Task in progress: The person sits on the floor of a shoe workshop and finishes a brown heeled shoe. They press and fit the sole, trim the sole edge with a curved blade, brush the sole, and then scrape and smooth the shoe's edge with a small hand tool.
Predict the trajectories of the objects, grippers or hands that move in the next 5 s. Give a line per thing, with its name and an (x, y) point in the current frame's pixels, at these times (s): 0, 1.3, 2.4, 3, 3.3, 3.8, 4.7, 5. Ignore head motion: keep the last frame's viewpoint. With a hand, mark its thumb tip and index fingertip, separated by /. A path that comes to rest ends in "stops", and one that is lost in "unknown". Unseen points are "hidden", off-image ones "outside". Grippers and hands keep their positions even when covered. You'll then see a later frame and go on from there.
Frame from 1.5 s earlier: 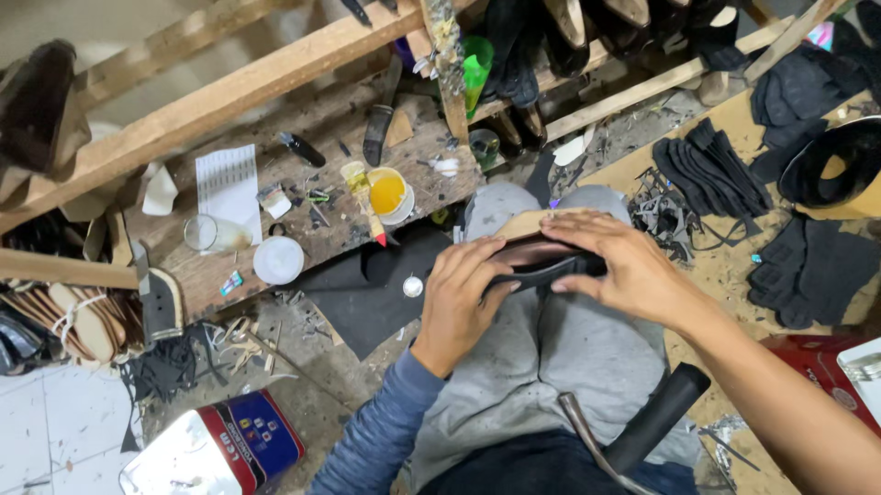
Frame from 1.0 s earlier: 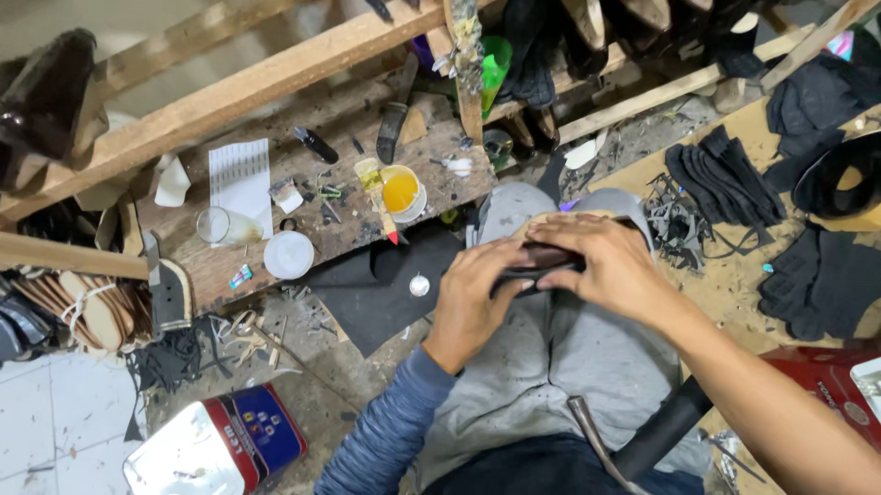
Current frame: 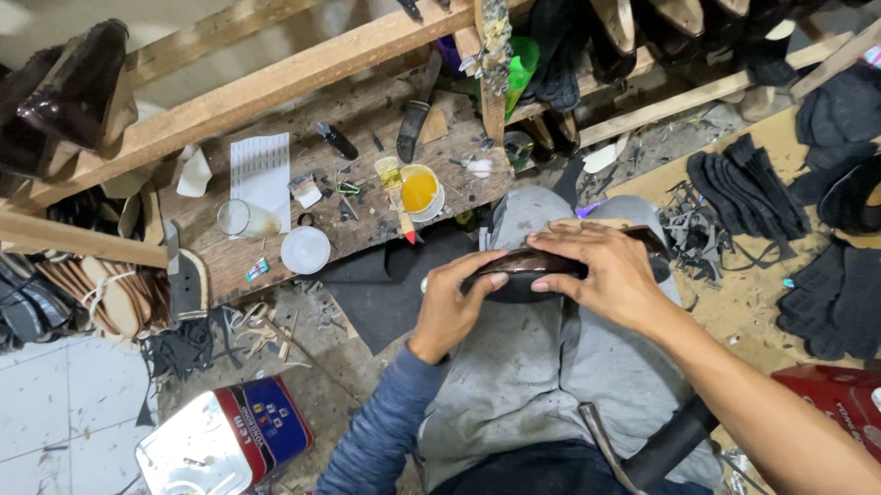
brown shoe with black sole on wooden last: (562, 263) (635, 257) (656, 265) (618, 269) (593, 260) (575, 221) (604, 189) (617, 199)
left hand: (497, 278)/(500, 253) (586, 174)/(612, 158) (607, 219)/(606, 182) (622, 262)/(574, 181) (589, 238)/(549, 174) (578, 212)/(542, 147) (606, 203)/(587, 160) (616, 222)/(608, 174)
right hand: (535, 290)/(530, 242) (629, 317)/(653, 243) (701, 293)/(622, 281) (638, 300)/(623, 243) (613, 282)/(603, 235) (601, 236)/(593, 197) (612, 214)/(617, 172) (625, 217)/(646, 177)

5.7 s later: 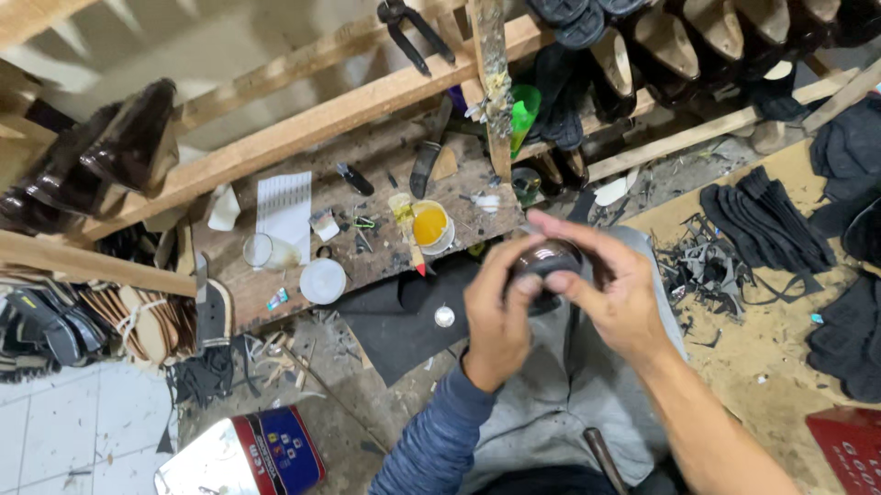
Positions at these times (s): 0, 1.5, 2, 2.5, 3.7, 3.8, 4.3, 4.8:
brown shoe with black sole on wooden last: (545, 272) (566, 339) (579, 357) (560, 292) (545, 219) (545, 216) (538, 239) (533, 243)
cobbler's hammer with curved metal head and black handle: (647, 474) outside (695, 398) (662, 350) (660, 288) (659, 281) (663, 298) (675, 295)
left hand: (520, 272)/(519, 241) (556, 288)/(558, 254) (590, 286)/(590, 278) (571, 233)/(577, 226) (559, 189)/(565, 185) (559, 189)/(566, 185) (552, 209)/(560, 205) (547, 216)/(554, 213)
right hand: (553, 287)/(559, 227) outside/(630, 479) (665, 348)/(653, 332) (613, 277)/(611, 271) (610, 219)/(608, 215) (607, 211)/(605, 208) (604, 236)/(602, 233) (598, 232)/(595, 230)

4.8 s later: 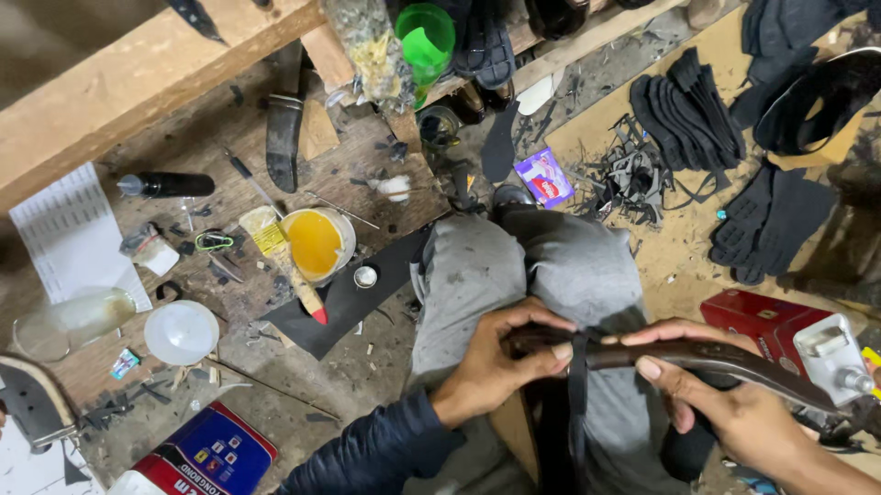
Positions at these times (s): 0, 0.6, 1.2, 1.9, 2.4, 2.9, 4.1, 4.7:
brown shoe with black sole on wooden last: (551, 410) outside outside outside outside outside (527, 410) (525, 404)
cobbler's hammer with curved metal head and black handle: (713, 380) (694, 494) outside outside outside outside outside outside
left hand: (563, 349)/(570, 332) outside/(566, 477) outside outside outside outside (528, 449)/(528, 413) (529, 448)/(520, 406)
right hand: (645, 368)/(631, 343) (680, 479)/(657, 440) outside outside/(667, 465) outside outside outside/(606, 473) (604, 476)/(596, 450)

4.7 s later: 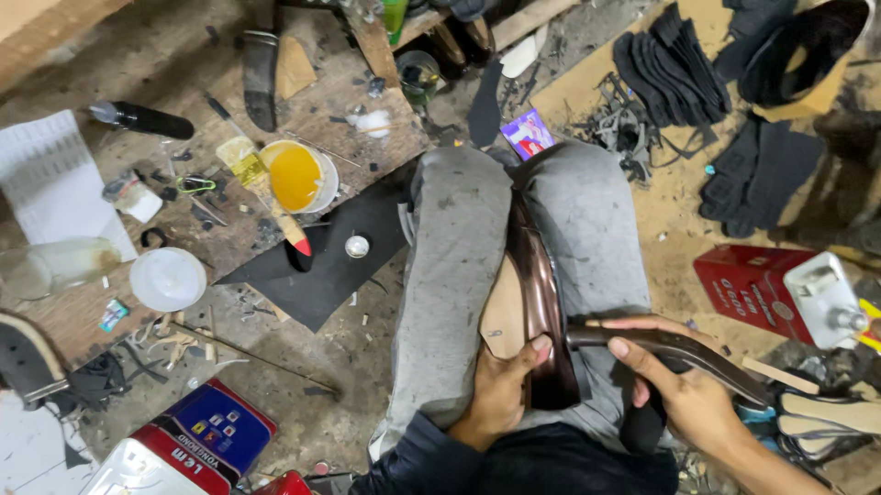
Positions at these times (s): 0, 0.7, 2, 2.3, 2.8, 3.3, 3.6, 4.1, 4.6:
brown shoe with black sole on wooden last: (531, 305) (537, 305) (522, 345) (521, 328) (522, 333) (521, 322) (520, 320) (523, 332) (594, 406)
cobbler's hammer with curved metal head and black handle: (663, 363) (650, 293) (644, 390) (639, 356) (660, 308) (649, 279) (645, 243) (630, 165) (774, 383)
left hand: (536, 345)/(526, 310) (542, 342)/(529, 311) (503, 209)/(548, 244) (497, 195)/(542, 233) (505, 200)/(543, 240) (503, 194)/(545, 235) (501, 192)/(544, 233) (505, 208)/(532, 235) (663, 324)/(742, 277)
right hand: (614, 349)/(605, 332) (596, 276)/(593, 261) (603, 362)/(596, 336) (605, 321)/(596, 303) (588, 305)/(582, 282) (596, 264)/(586, 249) (585, 240)/(577, 229) (559, 218)/(560, 213) (767, 380)/(727, 327)

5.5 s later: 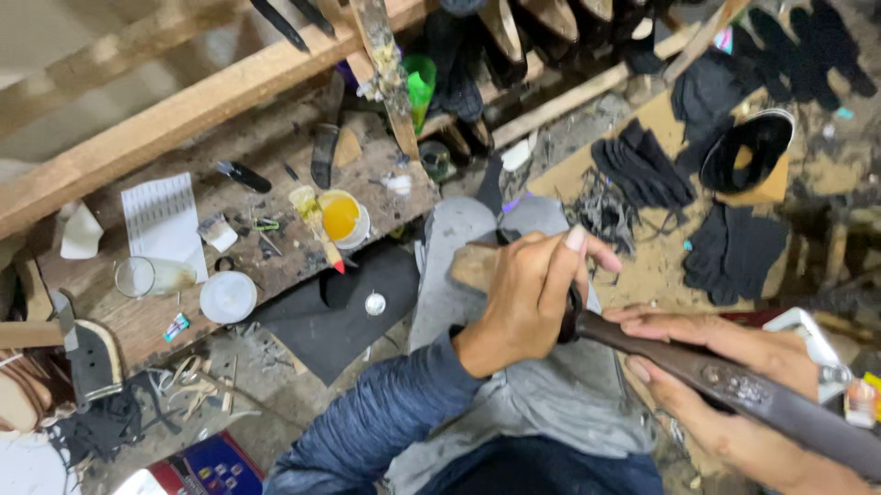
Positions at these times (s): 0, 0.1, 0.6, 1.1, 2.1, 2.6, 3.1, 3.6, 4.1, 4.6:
brown shoe with black sole on wooden last: (523, 286) (517, 281) (512, 287) (501, 286) (511, 316) (512, 307) stops
cobbler's hammer with curved metal head and black handle: (716, 385) (706, 372) (698, 371) (696, 315) (685, 445) (677, 424) (652, 388) (645, 351) (610, 298) (605, 286)
left hand: (574, 233)/(608, 268) (571, 235)/(606, 269) (568, 254)/(603, 286) (565, 276)/(593, 287) (531, 318)/(525, 317) (538, 331)/(517, 308) (544, 340)/(514, 308) (542, 346)/(510, 315) (540, 334)/(524, 307) (535, 344)/(536, 311)
right hand: (649, 371)/(647, 334) (645, 348)/(641, 317) (642, 353)/(633, 322) (617, 340)/(597, 312) (636, 423)/(629, 391) (628, 417)/(618, 395) (606, 368)/(600, 354) (593, 343)/(591, 332) (566, 285)/(567, 277) (569, 267)/(560, 259)

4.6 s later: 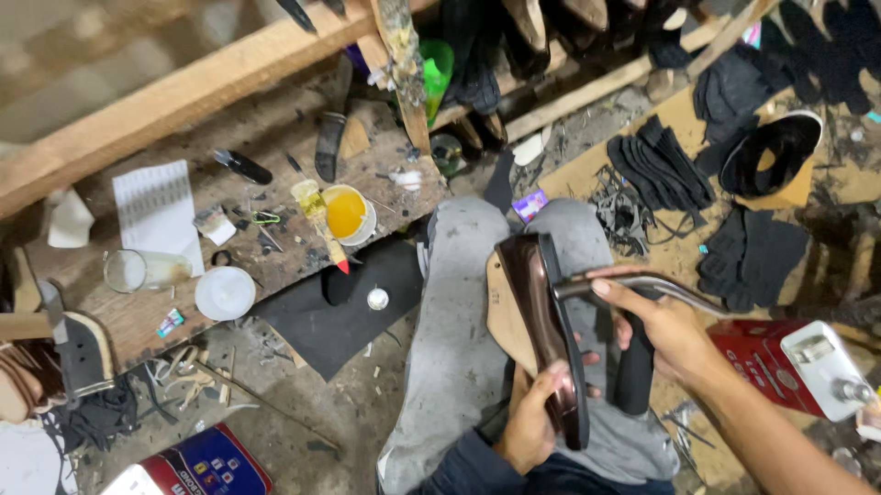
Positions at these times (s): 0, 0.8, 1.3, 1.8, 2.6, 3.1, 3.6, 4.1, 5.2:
brown shoe with black sole on wooden last: (537, 327) (533, 360) (529, 303) (531, 320) (560, 305) (493, 243) (527, 253) (520, 229) (527, 226)
cobbler's hammer with curved metal head and black handle: (639, 311) (634, 370) (634, 317) (639, 270) (677, 370) (665, 288) (713, 222) (563, 243) (562, 275)
left hand: (558, 370)/(559, 332) (535, 293)/(539, 278) (540, 268)/(540, 255) (534, 272)/(539, 263) (563, 286)/(564, 290) (455, 246)/(433, 182) (461, 235)/(452, 215) (457, 224)/(444, 206) (458, 226)/(449, 203)
right hand: (599, 288)/(588, 278) (607, 349)/(594, 335) (610, 306)/(598, 299) (603, 266)/(591, 264) (667, 346)/(651, 319) (644, 282)/(634, 269) (675, 270)/(689, 205) (542, 266)/(549, 269) (553, 293)/(555, 285)

